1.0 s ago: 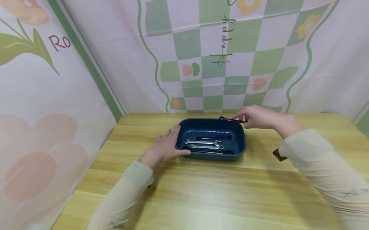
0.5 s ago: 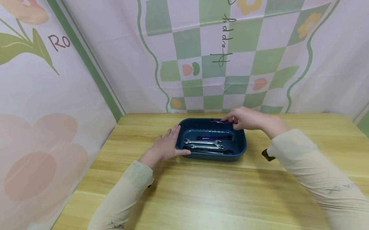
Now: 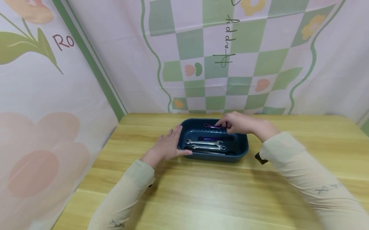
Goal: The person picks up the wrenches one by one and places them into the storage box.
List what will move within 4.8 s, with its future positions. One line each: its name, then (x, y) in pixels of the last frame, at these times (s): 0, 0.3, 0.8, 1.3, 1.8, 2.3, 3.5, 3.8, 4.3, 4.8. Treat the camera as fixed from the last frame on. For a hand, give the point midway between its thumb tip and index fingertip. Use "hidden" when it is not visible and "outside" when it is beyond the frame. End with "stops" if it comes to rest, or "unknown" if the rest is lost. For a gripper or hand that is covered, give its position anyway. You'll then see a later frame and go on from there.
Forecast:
small iridescent purple wrench: (216, 127) (213, 129) (211, 132) (211, 132) (211, 134) (210, 134) stops
right hand: (230, 128) (227, 130) (224, 133) stops

